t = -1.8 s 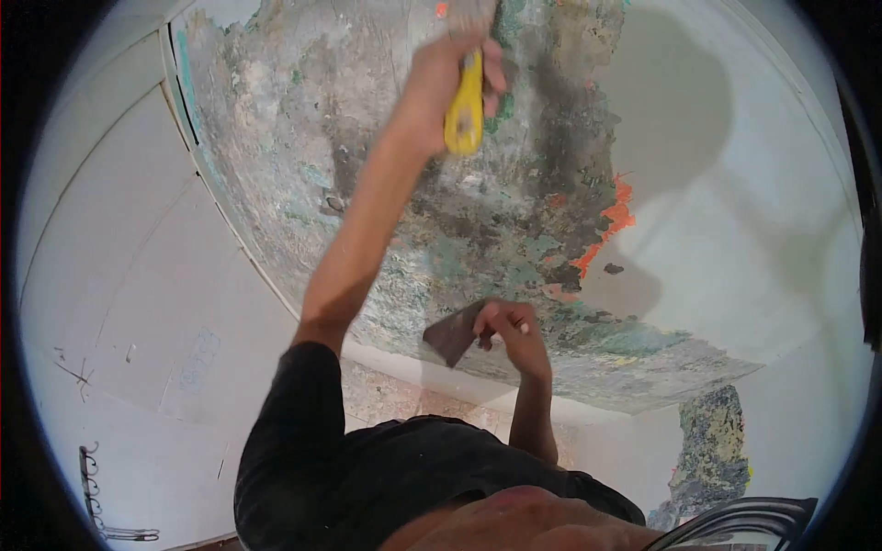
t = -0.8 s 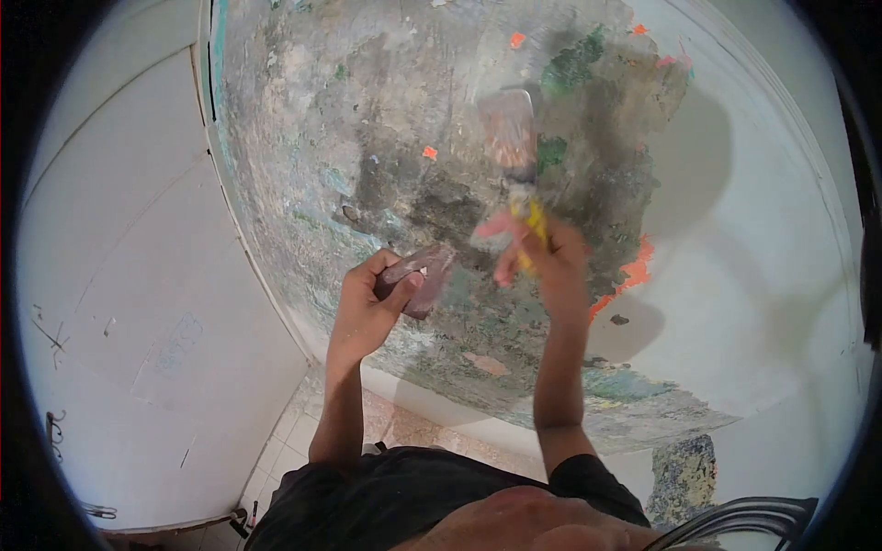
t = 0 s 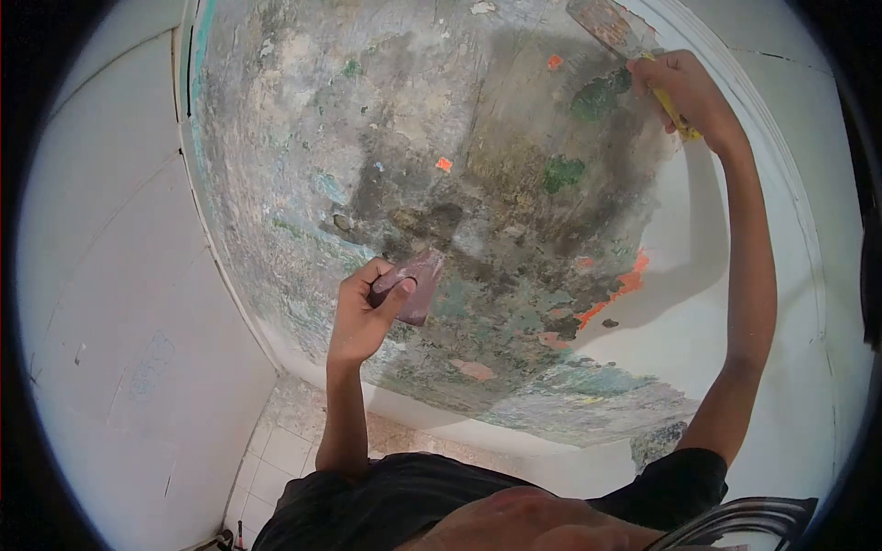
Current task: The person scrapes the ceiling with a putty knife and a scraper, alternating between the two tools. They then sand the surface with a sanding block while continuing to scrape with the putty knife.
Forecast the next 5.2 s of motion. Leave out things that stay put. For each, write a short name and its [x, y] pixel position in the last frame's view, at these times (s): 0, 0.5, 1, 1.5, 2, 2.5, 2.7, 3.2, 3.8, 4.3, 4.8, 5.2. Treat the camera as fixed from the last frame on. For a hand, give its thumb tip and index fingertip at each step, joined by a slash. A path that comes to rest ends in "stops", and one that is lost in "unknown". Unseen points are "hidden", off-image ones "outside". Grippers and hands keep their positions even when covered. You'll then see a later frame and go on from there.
yellow-handled putty knife: [642, 65] [631, 45] [610, 34] [615, 45] [614, 49] [610, 43] [606, 42] [603, 45] [591, 34] [591, 42] [597, 51] [588, 40]
reddish-brown sanding block: [412, 285] [405, 282] [412, 283] [405, 290] [409, 297] [415, 298] [417, 302] [427, 304] [428, 290] [420, 277] [428, 276] [418, 278]
left hand: [411, 281]/[398, 291] [404, 278]/[391, 287] [411, 283]/[398, 289] [402, 288]/[392, 293] [410, 296]/[401, 300] [414, 305]/[403, 308] [413, 301]/[402, 304] [425, 304]/[411, 310] [428, 292]/[418, 290] [421, 288]/[413, 287] [431, 287]/[419, 290] [422, 286]/[410, 290]
right hand: [633, 66]/[644, 84] [636, 49]/[598, 5] [627, 49]/[595, 12] [641, 50]/[599, 11] [621, 45]/[588, 17] [619, 58]/[580, 20] [618, 43]/[575, 6] [624, 61]/[585, 17] [612, 41]/outside [609, 51]/[574, 5] [619, 68]/[581, 26] [585, 46]/[561, 6]

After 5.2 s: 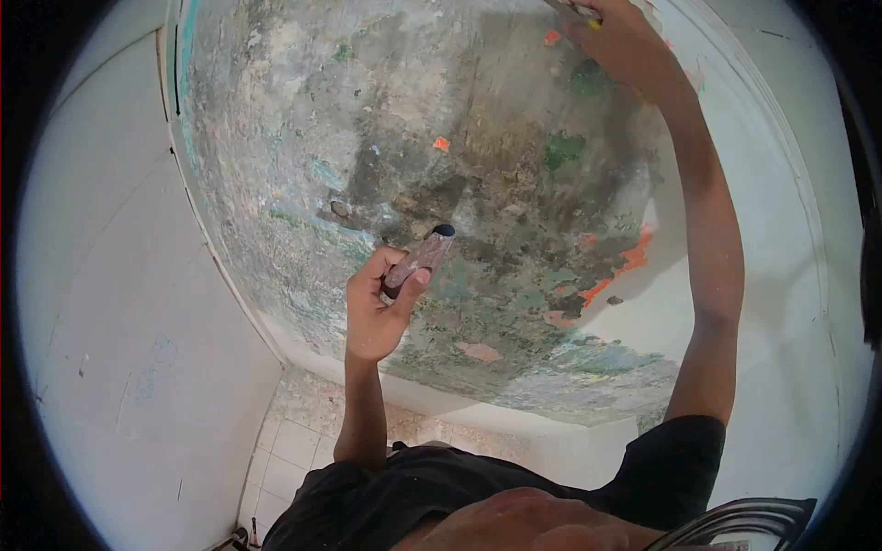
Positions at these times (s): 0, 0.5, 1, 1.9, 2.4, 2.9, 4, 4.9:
yellow-handled putty knife: [586, 14] [624, 36] [621, 34] [616, 34] [604, 54] [573, 47] [526, 43] [546, 28]
reddish-brown sanding block: [420, 260] [433, 263] [443, 267] [443, 280] [443, 278] [458, 272] [454, 277] [448, 285]
left hand: [426, 268]/[413, 273] [439, 272]/[425, 277] [447, 273]/[433, 278] [447, 288]/[432, 289] [447, 290]/[434, 293] [463, 285]/[450, 287] [459, 286]/[441, 290] [450, 296]/[434, 296]
right hand: [584, 20]/outside [613, 10]/[596, 27] [603, 8]/[604, 31] [589, 8]/[589, 31] outside/[571, 17] outside/[560, 10] outside/[529, 13] outside/[546, 9]

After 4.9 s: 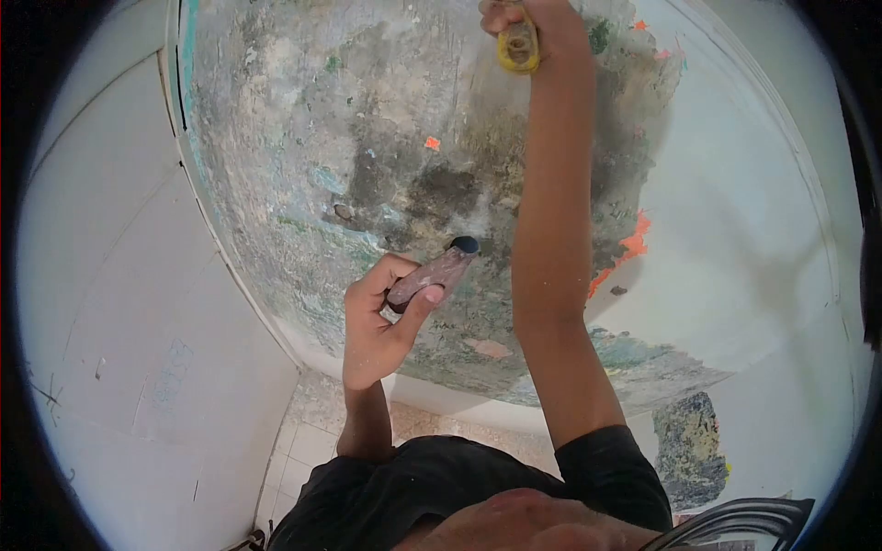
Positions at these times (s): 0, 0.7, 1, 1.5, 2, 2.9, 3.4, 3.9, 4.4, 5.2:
yellow-handled putty knife: [515, 22] [525, 41] [516, 37] [515, 31] [573, 36] [564, 29] [552, 27] [536, 54] [554, 8] outside
reddish-brown sanding block: [433, 274] [453, 273] [458, 279] [462, 283] [469, 279] [471, 269] [488, 280] [471, 303] [445, 291] [427, 282]
left hand: [435, 284]/[420, 285] [456, 283]/[441, 284] [461, 295]/[446, 296] [469, 298]/[451, 298] [475, 289]/[460, 289] [477, 278]/[465, 277] [490, 284]/[476, 282] [474, 313]/[459, 312] [449, 302]/[434, 302] [433, 295]/[421, 293]
right hand: outside/[514, 4] outside/[514, 6] outside/[505, 5] outside outside/[560, 3] outside/[540, 0] outside outside/[511, 19] [553, 13]/outside outside

